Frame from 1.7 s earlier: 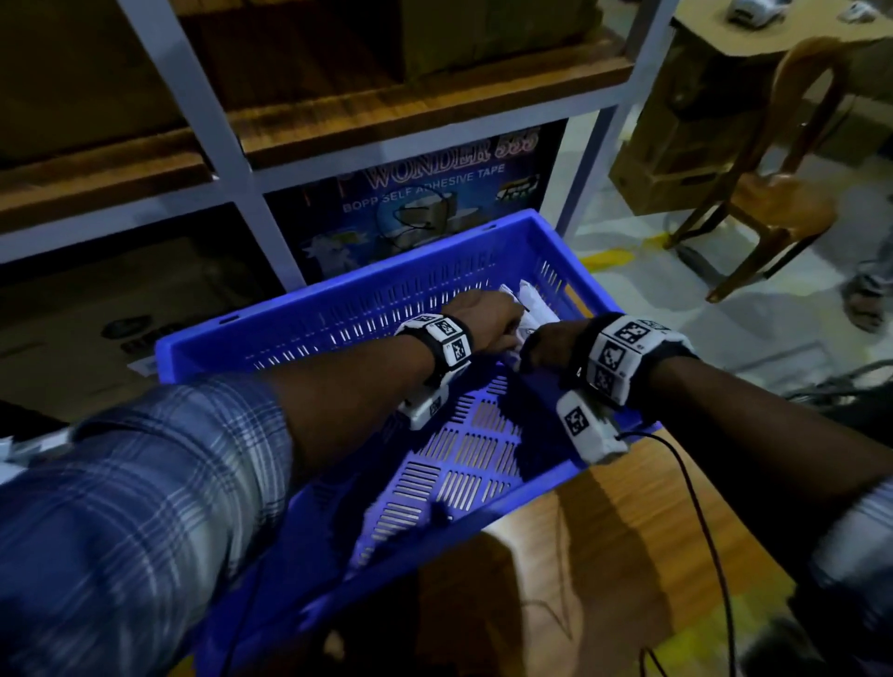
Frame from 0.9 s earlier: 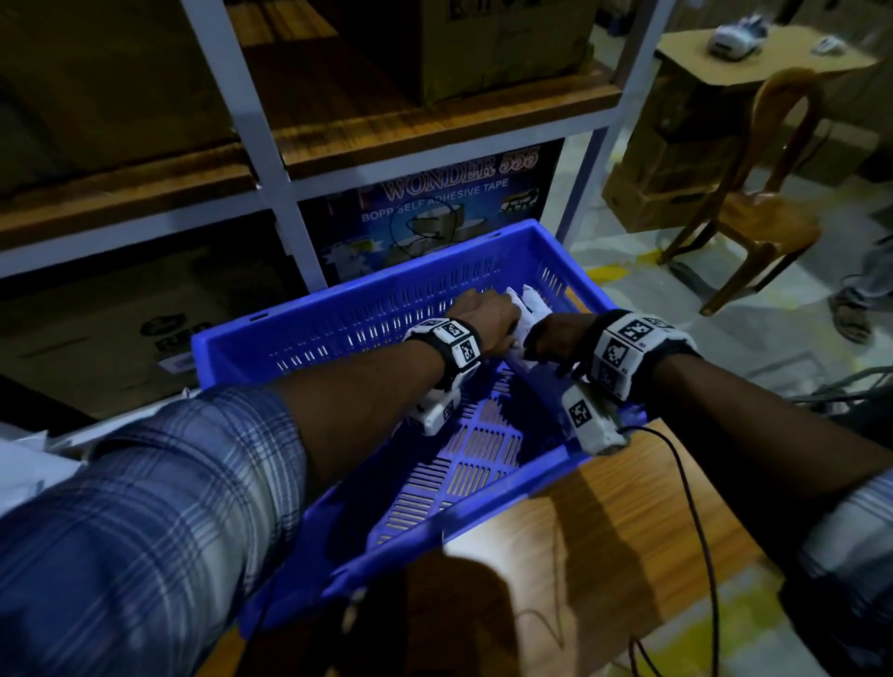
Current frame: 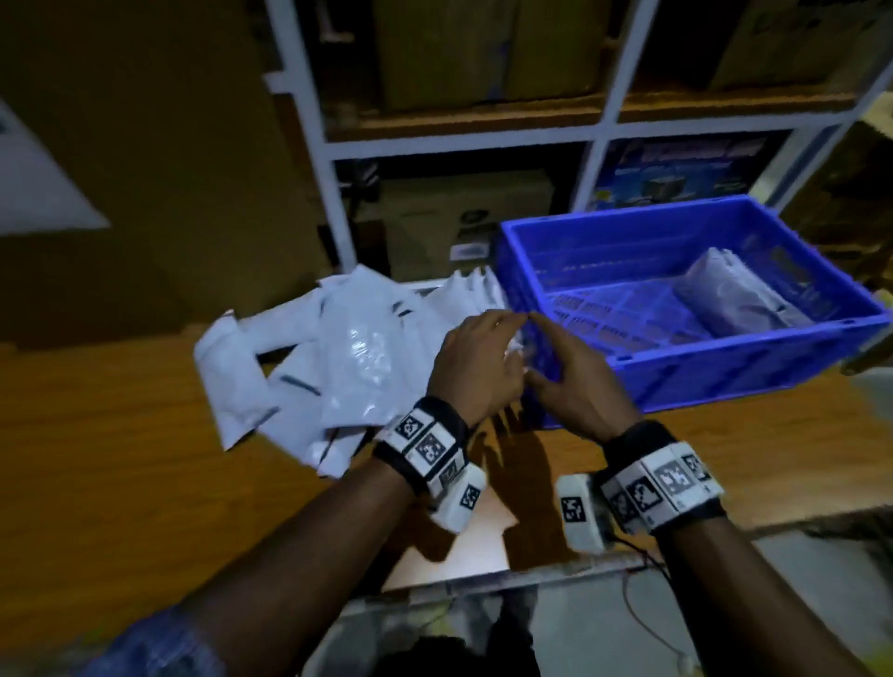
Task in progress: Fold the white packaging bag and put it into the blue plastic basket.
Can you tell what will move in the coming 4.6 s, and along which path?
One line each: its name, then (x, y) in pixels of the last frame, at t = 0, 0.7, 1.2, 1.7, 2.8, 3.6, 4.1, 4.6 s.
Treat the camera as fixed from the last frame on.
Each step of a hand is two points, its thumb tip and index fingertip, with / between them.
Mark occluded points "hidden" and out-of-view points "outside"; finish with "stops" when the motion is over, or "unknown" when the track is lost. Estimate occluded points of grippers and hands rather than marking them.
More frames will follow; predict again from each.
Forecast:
white packaging bag: (363, 356) (359, 357) (338, 353) (355, 430) (415, 532) stops
left hand: (514, 358)/(522, 323) (389, 383)/(356, 339) (360, 394)/(337, 345) (342, 464)/(343, 406) (415, 535)/(408, 492) (414, 540)/(409, 495) (411, 543)/(406, 498) (410, 532)/(405, 490)
right hand: (525, 372)/(530, 316) (395, 381)/(380, 335) (371, 343)/(337, 328) (385, 444)/(351, 402) (433, 538)/(430, 493) (433, 532)/(434, 491) (430, 533)/(433, 489) (428, 527)/(428, 485)

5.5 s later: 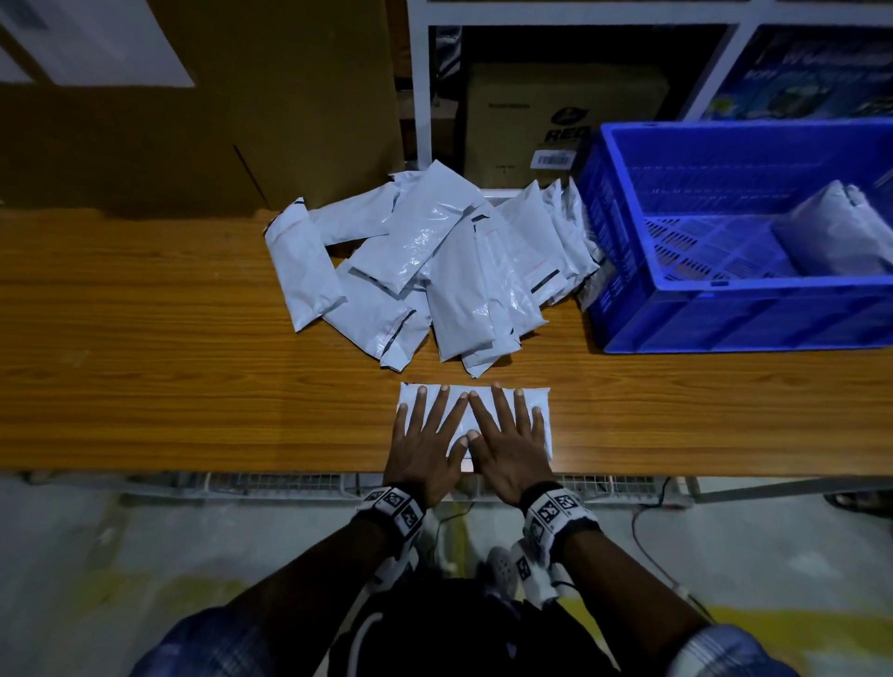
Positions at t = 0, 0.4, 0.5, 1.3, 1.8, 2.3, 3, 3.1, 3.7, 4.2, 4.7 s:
left hand: (462, 435)/(459, 395) (464, 436)/(459, 396) (467, 436)/(460, 393) (458, 432)/(453, 391) (454, 434)/(454, 395) (461, 435)/(442, 381) (453, 476)/(454, 452) (463, 470)/(456, 447) (475, 438)/(470, 400) stops
right hand: (478, 428)/(479, 391) (484, 433)/(489, 395) (484, 431)/(489, 394) (477, 432)/(477, 395) (477, 430)/(476, 387) (507, 435)/(499, 399) (483, 459)/(490, 402) (484, 443)/(492, 399) (488, 431)/(491, 396) (492, 440)/(492, 404) (495, 434)/(498, 398)

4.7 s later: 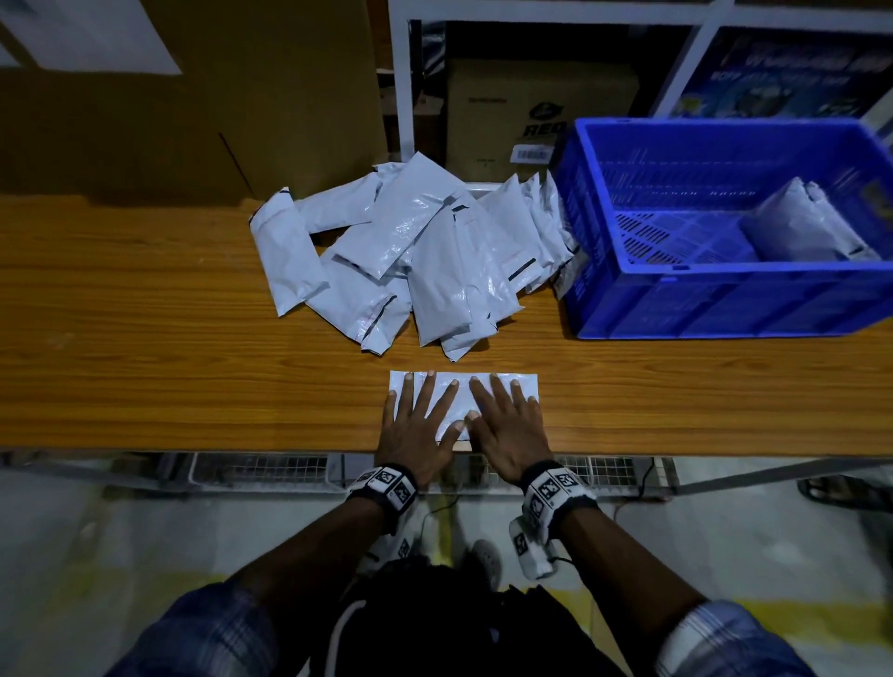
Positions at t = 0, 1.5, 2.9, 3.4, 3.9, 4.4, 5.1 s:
white packaging bag: (462, 406) (463, 405) (463, 408) (464, 406) (463, 403) (456, 391) (479, 293)
left hand: (457, 423)/(450, 383) (451, 416)/(450, 381) (469, 421)/(467, 386) (471, 421)/(467, 384) (467, 431)/(459, 384) (455, 422)/(447, 371) (440, 316)/(461, 253)
right hand: (474, 413)/(478, 379) (470, 415)/(479, 381) (478, 419)/(481, 383) (478, 420)/(480, 383) (480, 450)/(476, 384) (481, 422)/(464, 365) (529, 310)/(506, 253)

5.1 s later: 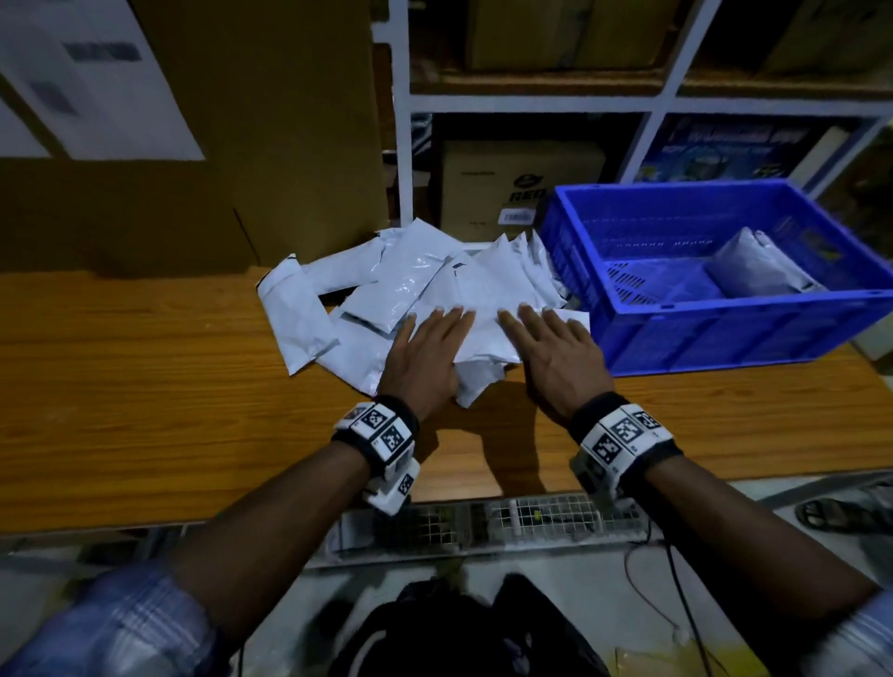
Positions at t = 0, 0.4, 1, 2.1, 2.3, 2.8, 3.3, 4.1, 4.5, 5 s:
white packaging bag: (491, 336) (631, 219) (761, 253) (762, 260) (756, 268) (768, 273) (734, 267) stops
white packaging bag: (446, 290) hidden hidden hidden hidden hidden hidden (454, 296) (451, 291) (462, 307)
left hand: (453, 361)/(470, 303) (578, 232)/(615, 194) (726, 221)/(736, 224) (738, 242)/(750, 234) (733, 263)/(733, 257) (744, 264)/(738, 256) (741, 179)/(739, 160) (475, 359)/(463, 333) (475, 343)/(436, 308) (452, 355)/(436, 315)
right hand: (537, 349)/(512, 300) (663, 255)/(650, 199) (755, 246)/(760, 223) (766, 255)/(759, 257) (761, 253)/(759, 254) (774, 245)/(778, 256) (759, 192)/(761, 173) (487, 352)/(483, 331) (473, 329)/(448, 288) (452, 310)/(432, 306)

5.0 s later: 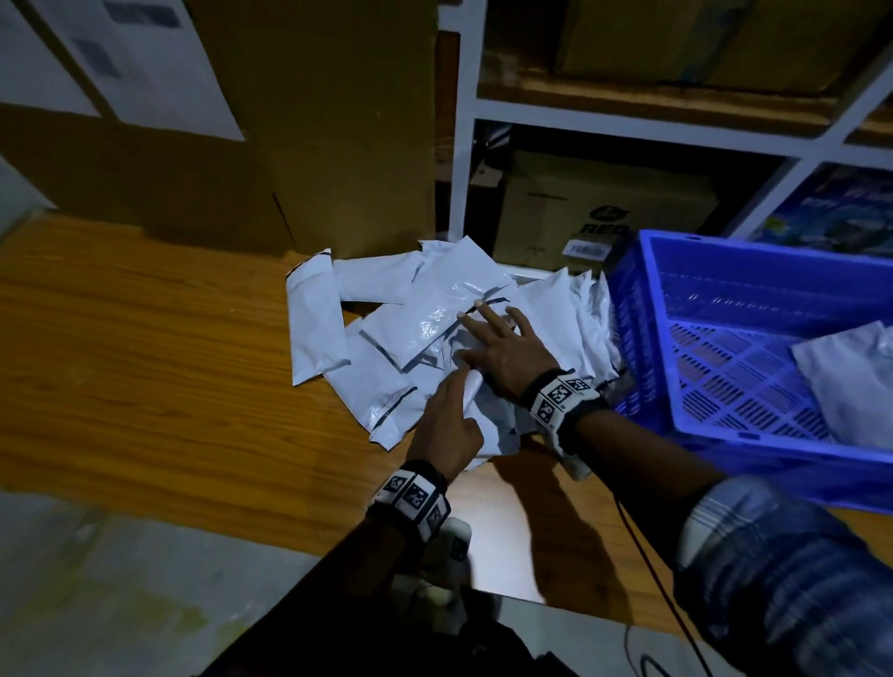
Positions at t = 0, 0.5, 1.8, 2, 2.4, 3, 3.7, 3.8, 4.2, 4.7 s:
white packaging bag: (481, 391) (470, 478) (461, 539) stops
left hand: (468, 419)/(462, 366) (420, 494)/(467, 453) (445, 548)/(449, 502) (443, 549)/(446, 503) (441, 552)/(447, 504) (451, 558)/(452, 509) (470, 558)/(474, 506) (464, 554)/(471, 503) (448, 550)/(443, 498) (438, 553)/(440, 508)
right hand: (480, 367)/(459, 355) (490, 495)/(481, 448) (464, 552)/(480, 509) (457, 555)/(470, 509) (455, 557)/(465, 511) (494, 554)/(510, 510) (483, 547)/(498, 500) (472, 549)/(485, 502) (464, 552)/(471, 507) (452, 556)/(457, 507)

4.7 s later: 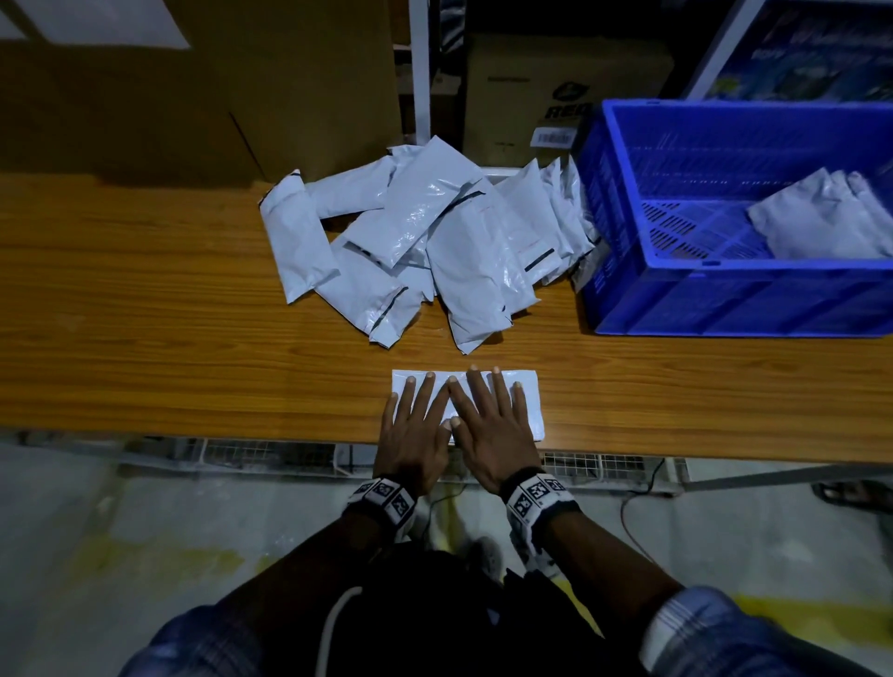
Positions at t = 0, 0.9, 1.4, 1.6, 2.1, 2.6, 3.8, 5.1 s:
left hand: (446, 421)/(443, 387) (457, 421)/(448, 379) (467, 422)/(464, 385) (465, 421)/(465, 382) (460, 427)/(461, 386) (454, 415)/(459, 379) (458, 430)/(445, 399) (461, 405)/(450, 365)
right hand: (459, 418)/(458, 379) (481, 411)/(481, 375) (482, 413)/(483, 377) (480, 414)/(481, 377) (481, 416)/(480, 379) (481, 427)/(481, 367) (475, 412)/(480, 365) (473, 404)/(470, 368)

